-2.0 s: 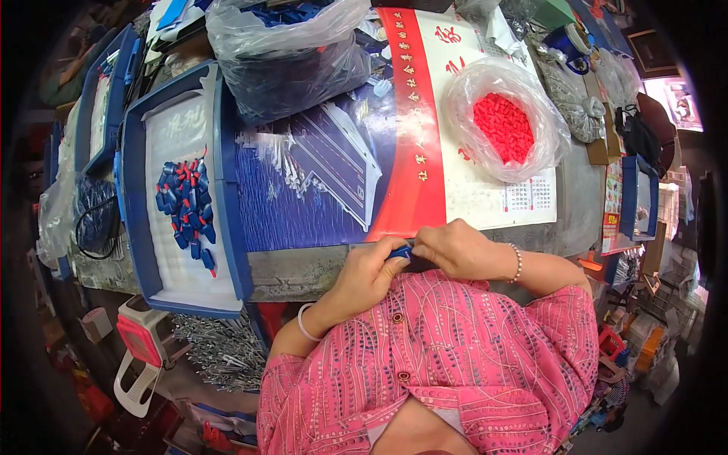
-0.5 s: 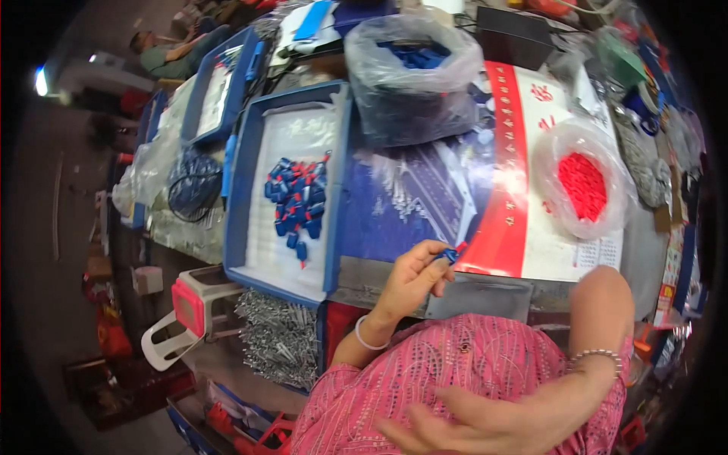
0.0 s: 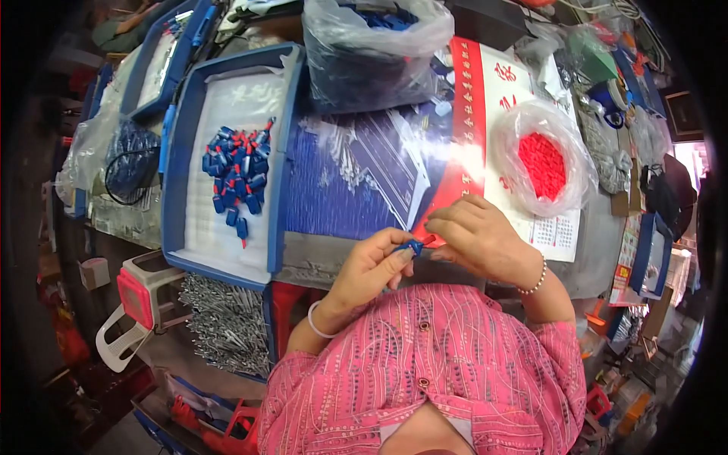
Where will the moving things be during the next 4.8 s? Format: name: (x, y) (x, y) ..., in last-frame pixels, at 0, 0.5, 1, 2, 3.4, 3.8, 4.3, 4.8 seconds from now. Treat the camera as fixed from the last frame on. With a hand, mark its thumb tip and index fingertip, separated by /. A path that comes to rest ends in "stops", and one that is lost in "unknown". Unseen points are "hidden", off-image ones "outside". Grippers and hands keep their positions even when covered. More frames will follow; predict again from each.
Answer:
small blue plastic bottle: (411, 247) (427, 258) (419, 264) (410, 243) (273, 192) hidden hidden hidden
small red cap: (429, 240) hidden hidden (423, 235) (282, 178) hidden hidden hidden
clear plastic bag of blue bottles: (373, 48) (373, 48) (373, 48) (373, 48) (373, 48) (373, 48) (377, 32) (379, 58)
left hand: (407, 253)/(417, 244) (420, 263)/(424, 244) (421, 274)/(426, 265) (404, 248)/(413, 238) (284, 199)/(275, 189) (438, 250)/(429, 221) (386, 48)/(373, 36) (380, 109)/(370, 106)
right hand: (442, 253)/(441, 223) (434, 246)/(444, 267) (433, 275)/(444, 261) outside/(438, 436) (413, 235)/(410, 229) (399, 266)/(390, 251) (414, 73)/(398, 45) (427, 134)/(416, 117)

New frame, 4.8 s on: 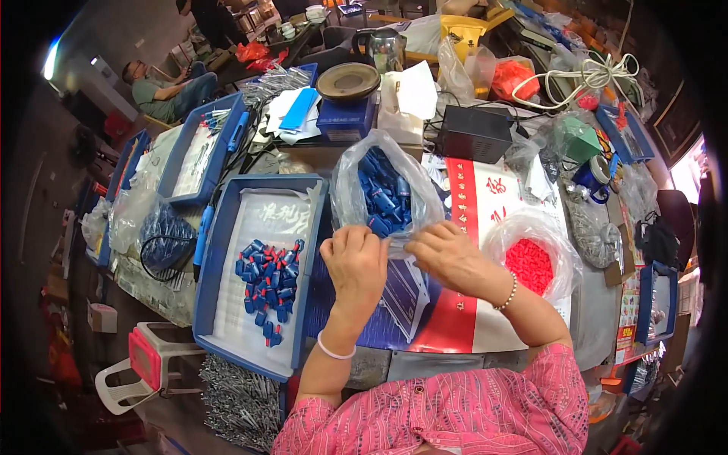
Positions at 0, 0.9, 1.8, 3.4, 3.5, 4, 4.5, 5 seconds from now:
small blue plastic bottle: hidden hidden (438, 232) (419, 215) (424, 224) (422, 290) (420, 326) (434, 336)
small blue plastic bottle: hidden hidden (411, 228) (390, 170) (384, 155) hidden hidden hidden
left hand: (385, 243)/(377, 241) (384, 232)/(382, 220) (413, 280)/(416, 262) (395, 170)/(391, 160) (383, 164)/(378, 154) (422, 291)/(431, 282) (421, 329)/(428, 316) (435, 341)/(437, 329)
right hand: (423, 262)/(414, 249) (432, 233)/(428, 222) (446, 243)/(449, 227) (420, 221)/(427, 209) (427, 235)/(434, 222) (444, 311)/(453, 295) (530, 265)/(532, 261) (532, 264)/(535, 263)

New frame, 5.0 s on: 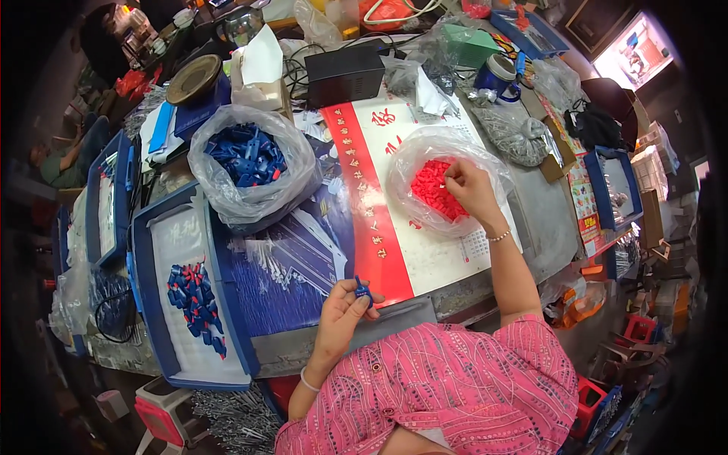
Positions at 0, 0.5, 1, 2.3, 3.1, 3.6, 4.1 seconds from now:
small blue plastic bottle: (363, 293) (376, 290) (368, 295) (371, 300) (371, 311) (373, 323) (380, 323)
small red cap: hidden (403, 251) (383, 261) (376, 272) (384, 291) (388, 310) hidden
left hand: (365, 299)/(364, 286) (378, 297)/(379, 280) (368, 301)/(372, 284) (367, 303)/(368, 290) (366, 313)/(369, 304) (371, 326)/(374, 317) (380, 330)/(377, 317)
right hand: (449, 183)/(452, 181) (408, 248)/(397, 238) (391, 254)/(382, 253) (383, 263)/(375, 266) (388, 291)/(388, 283) (393, 314)/(392, 305) (402, 322)/(395, 311)

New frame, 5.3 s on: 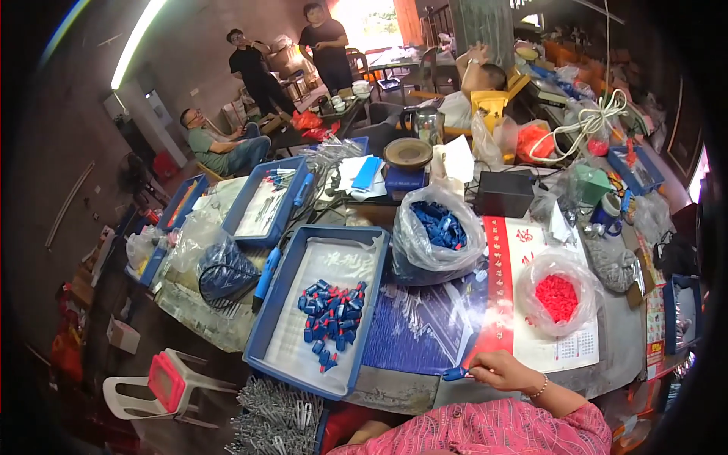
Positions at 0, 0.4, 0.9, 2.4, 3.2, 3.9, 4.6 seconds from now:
small blue plastic bottle: (453, 374) (460, 379) (464, 379) (472, 380) (469, 377) (462, 377) (460, 380)
left hand: (401, 433)/(402, 426) (398, 424)/(401, 417) (461, 383)/(467, 375) (468, 385)/(474, 377) (468, 382)/(471, 372) (465, 381)/(464, 375) (460, 382)/(462, 379)
right hand: (473, 370)/(473, 369) (478, 380)/(480, 377) (482, 382)/(486, 373) (482, 384)/(489, 391) (478, 382)/(486, 387) (476, 373)/(479, 386) (476, 385)/(479, 373)

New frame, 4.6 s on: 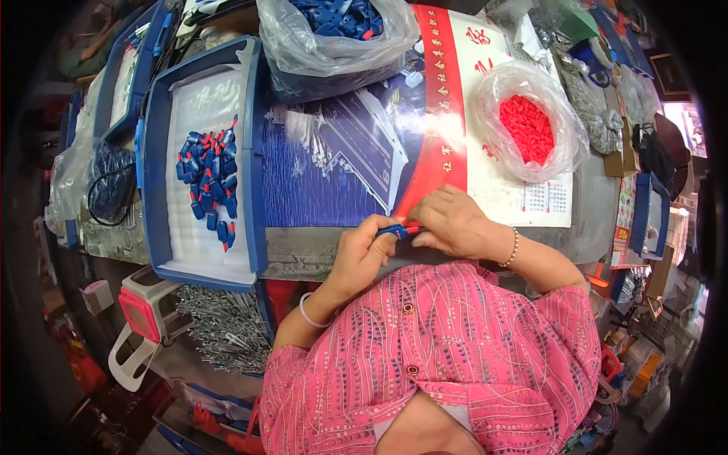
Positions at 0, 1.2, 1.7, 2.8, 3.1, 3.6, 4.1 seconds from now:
small blue plastic bottle: hidden hidden hidden (415, 216) (432, 215) (436, 217) (424, 206)
small red cap: hidden hidden hidden hidden (492, 177) (461, 195) (459, 187)
left hand: (392, 236)/(396, 229) (338, 230)/(340, 217) (369, 199)/(381, 171) (419, 224)/(425, 204) (432, 223)/(432, 199) (431, 224)/(439, 208) (419, 213)/(426, 197)
right hand: (416, 243)/(419, 222) (361, 7)/outside (407, 187)/(393, 165) (522, 127)/(526, 124) (487, 183)/(494, 168) (474, 191)/(458, 188) (462, 195)/(447, 184)

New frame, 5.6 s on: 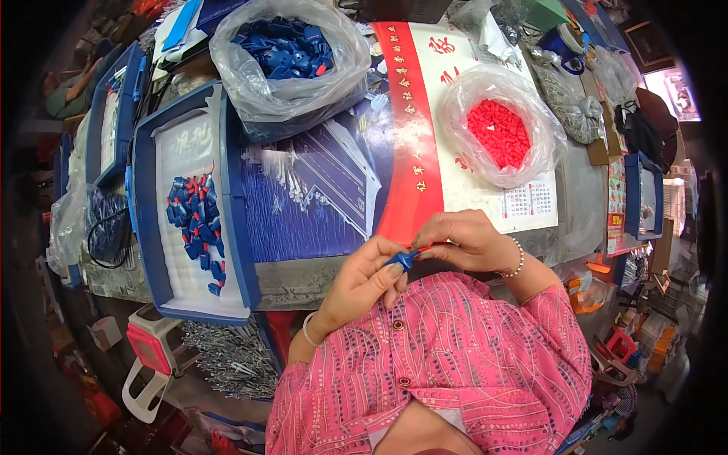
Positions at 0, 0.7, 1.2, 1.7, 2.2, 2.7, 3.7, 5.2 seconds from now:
small blue plastic bottle: (400, 262) (397, 268) (404, 262) (398, 257) (391, 261) (392, 263) (389, 249) (380, 265)
left hand: (398, 265)/(405, 258) (398, 277)/(399, 266) (401, 274)/(399, 256) (394, 266)/(392, 248) (393, 267)/(394, 256) (395, 272)/(397, 263) (387, 259)/(385, 248) (388, 274)/(384, 263)
right hand: (426, 257)/(423, 242) (422, 273)/(423, 261) (413, 255)/(425, 271) (407, 256)/(424, 261) (408, 269)/(421, 263) (405, 269)/(413, 253) (392, 245)/(410, 258) (400, 270)/(407, 256)

